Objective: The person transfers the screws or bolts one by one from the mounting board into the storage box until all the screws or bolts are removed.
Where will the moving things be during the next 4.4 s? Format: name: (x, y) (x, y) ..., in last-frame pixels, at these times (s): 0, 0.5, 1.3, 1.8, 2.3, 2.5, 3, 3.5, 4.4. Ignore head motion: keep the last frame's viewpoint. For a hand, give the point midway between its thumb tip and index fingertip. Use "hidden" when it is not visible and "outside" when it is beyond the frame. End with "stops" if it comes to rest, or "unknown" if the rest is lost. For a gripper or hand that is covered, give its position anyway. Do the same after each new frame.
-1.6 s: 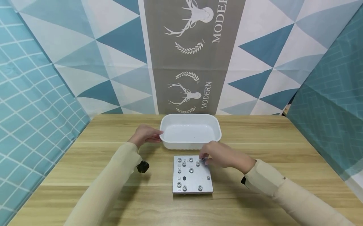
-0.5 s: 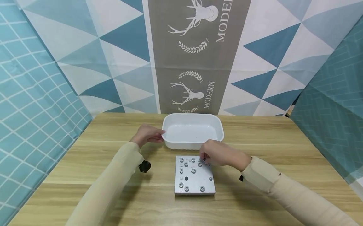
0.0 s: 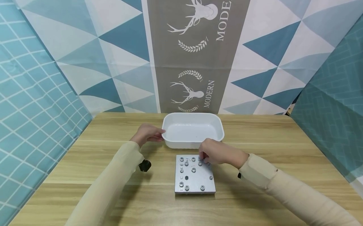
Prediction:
large silver socket-head bolt: (205, 159) (205, 159) (204, 158) (204, 158) (204, 158) (204, 158) (204, 157) (203, 152) (202, 137)
right hand: (201, 162) (201, 162) (202, 162) (202, 161) (202, 160) (201, 159) (201, 158) (201, 151) (199, 136)

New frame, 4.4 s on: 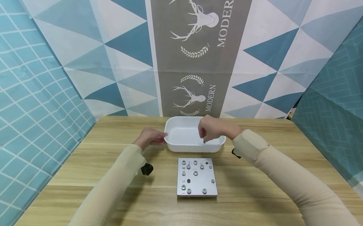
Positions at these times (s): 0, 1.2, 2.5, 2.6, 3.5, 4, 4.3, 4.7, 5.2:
large silver socket-head bolt: (204, 141) (201, 137) (198, 135) stops
right hand: (201, 139) (199, 137) (201, 137) (201, 140) (205, 166) stops

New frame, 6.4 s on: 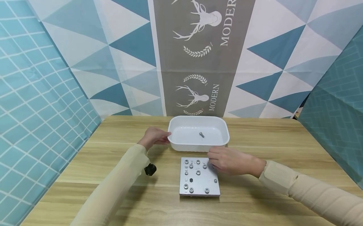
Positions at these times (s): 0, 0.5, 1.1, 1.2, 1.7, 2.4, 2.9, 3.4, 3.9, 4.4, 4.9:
small silver socket-head bolt: (213, 166) (213, 166) (213, 167) (213, 167) (213, 167) (211, 153) (206, 137) (203, 132) (202, 129) (200, 131) (200, 137)
right hand: (209, 166) (208, 167) (209, 167) (208, 167) (209, 165) (207, 149) (202, 135) (200, 130) stops

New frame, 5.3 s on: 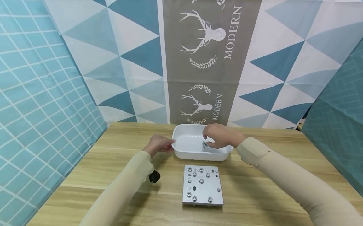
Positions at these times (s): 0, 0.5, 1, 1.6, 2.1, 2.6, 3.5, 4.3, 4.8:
small silver socket-head bolt: (218, 190) (218, 190) (218, 190) (218, 191) (219, 191) (218, 191) (218, 189) (218, 188) (215, 177)
right hand: (204, 142) (208, 159) (212, 183) (215, 193) (216, 193) (214, 193) (214, 189) (216, 187) (211, 175)

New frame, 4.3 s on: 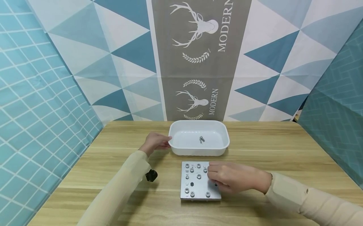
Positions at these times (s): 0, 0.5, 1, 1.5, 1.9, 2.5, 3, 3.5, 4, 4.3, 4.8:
small silver socket-head bolt: (215, 183) (212, 172) (208, 160) (204, 140) (204, 131) (203, 125) (199, 127) (205, 143) stops
right hand: (214, 183) (208, 170) (204, 159) (201, 141) (203, 132) (200, 124) (197, 128) (196, 129) (199, 140) (201, 154) (204, 177)

